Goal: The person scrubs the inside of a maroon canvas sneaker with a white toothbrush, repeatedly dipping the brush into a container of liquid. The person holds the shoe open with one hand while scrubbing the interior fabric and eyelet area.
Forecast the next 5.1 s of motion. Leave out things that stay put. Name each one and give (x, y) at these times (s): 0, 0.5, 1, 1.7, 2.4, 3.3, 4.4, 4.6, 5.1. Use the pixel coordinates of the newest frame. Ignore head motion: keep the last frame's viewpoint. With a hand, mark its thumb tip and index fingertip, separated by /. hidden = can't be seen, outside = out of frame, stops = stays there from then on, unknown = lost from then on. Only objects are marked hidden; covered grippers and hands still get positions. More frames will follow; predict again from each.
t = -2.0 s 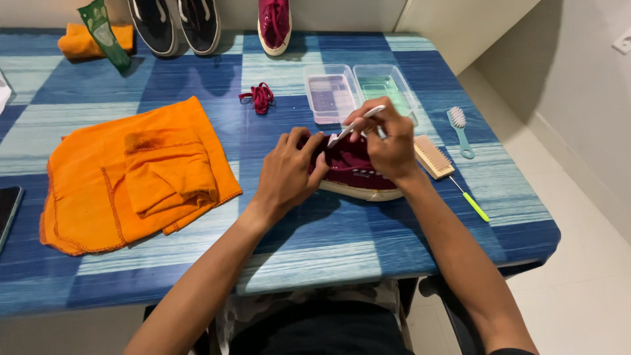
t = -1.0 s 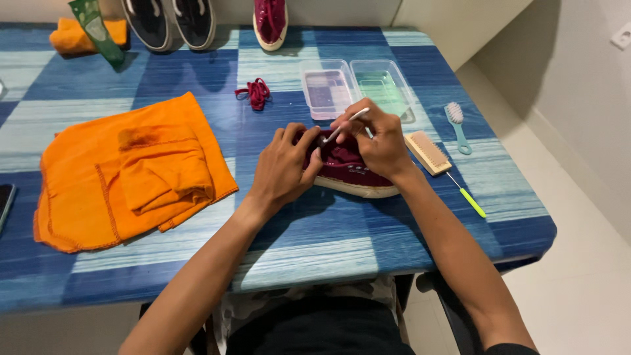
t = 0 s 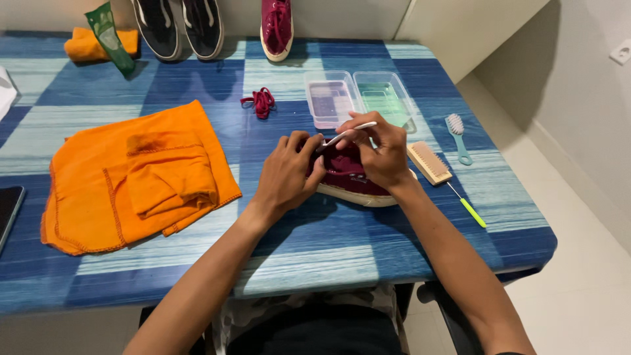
left hand: (321, 158)/(321, 138) (320, 158)/(311, 126) (323, 161)/(303, 135) (322, 157)/(312, 127) (324, 156)/(317, 127) (324, 155)/(311, 124) stops

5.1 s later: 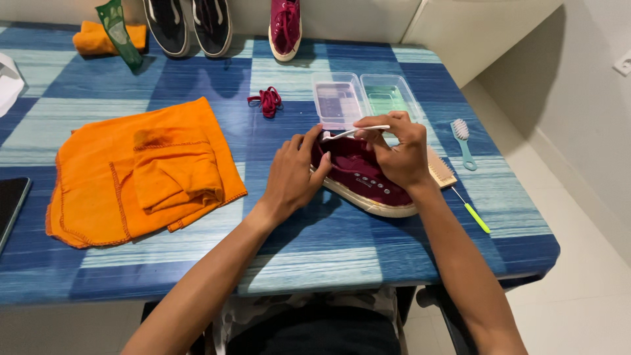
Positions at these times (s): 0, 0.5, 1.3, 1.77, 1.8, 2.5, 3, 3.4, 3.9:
maroon canvas sneaker: (361, 178) (364, 192) (365, 191) (367, 190) (368, 190) (365, 191) (355, 188) stops
white toothbrush: (355, 130) (358, 136) (365, 126) (355, 134) (356, 133) (359, 131) (370, 123) (369, 127) (379, 118)
left hand: (328, 156)/(320, 126) (331, 156)/(342, 123) (366, 203)/(337, 123) (380, 213)/(333, 128) (380, 211)/(333, 128) (379, 204)/(333, 126) (360, 191)/(334, 130) (349, 190)/(346, 139) (354, 192)/(345, 138)
right hand: (359, 128)/(355, 126) (353, 135)/(355, 132) (361, 123)/(359, 124) (351, 131)/(352, 132) (350, 133)/(351, 134) (359, 129)/(355, 134) (373, 115)/(368, 123) (369, 122)/(366, 127) (385, 113)/(378, 115)

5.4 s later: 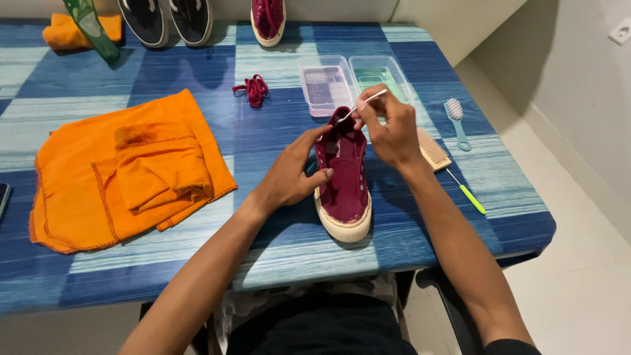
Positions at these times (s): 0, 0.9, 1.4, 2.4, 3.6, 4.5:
maroon canvas sneaker: (342, 176) (341, 178) (337, 181) (317, 171) stops
left hand: (331, 175)/(334, 125) (327, 175)/(337, 125) (312, 170)/(341, 130) (308, 138)/(314, 131) (327, 165)/(338, 148) (331, 183)/(325, 122)
right hand: (358, 102)/(359, 106) (366, 97)/(366, 106) (364, 101)/(365, 110) (361, 102)/(363, 111) (370, 90)/(374, 97) (364, 93)/(367, 98)

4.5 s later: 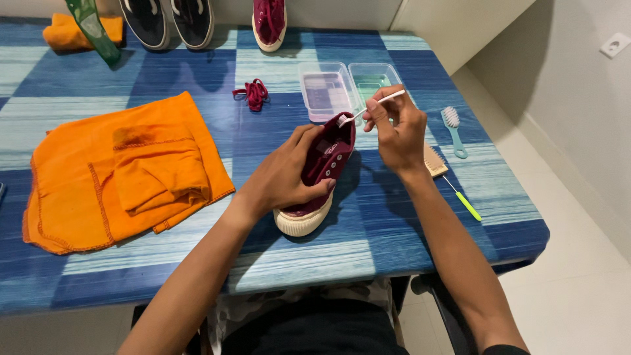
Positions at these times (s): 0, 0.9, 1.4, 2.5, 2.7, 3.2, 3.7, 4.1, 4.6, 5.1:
white toothbrush: (371, 106) (364, 113) (361, 113) (362, 111) (358, 113) (359, 114) (355, 116) (352, 117) (359, 112) (362, 110)
left hand: (332, 188)/(327, 127) (331, 169)/(306, 134) (334, 175)/(310, 138) (333, 180)/(312, 138) (333, 180)/(312, 138) (330, 165)/(307, 137) (301, 156)/(307, 139) (299, 159)/(308, 140) stops
right hand: (367, 99)/(370, 105) (358, 108)/(362, 112) (362, 104)/(364, 109) (358, 106)/(359, 112) (357, 106)/(359, 112) (354, 108)/(355, 115) (354, 108)/(356, 114) (346, 113)/(349, 118) (357, 103)/(359, 111) (357, 105)/(358, 113)

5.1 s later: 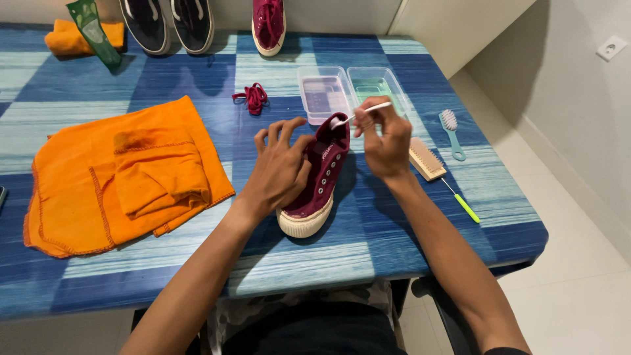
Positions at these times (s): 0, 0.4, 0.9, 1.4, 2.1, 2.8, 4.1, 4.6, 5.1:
left hand: (301, 163)/(312, 144) (301, 164)/(314, 144) (304, 164)/(316, 148) (304, 163)/(313, 144) (303, 162)/(313, 146) (301, 160)/(310, 146) (306, 150)/(312, 144) stops
right hand: (355, 108)/(356, 116) (359, 105)/(362, 112) (350, 110)/(353, 117) (360, 108)/(362, 114) (351, 114)/(354, 120) (352, 110)/(355, 118) (351, 112)/(357, 116) (366, 102)/(368, 108) (355, 108)/(358, 114)

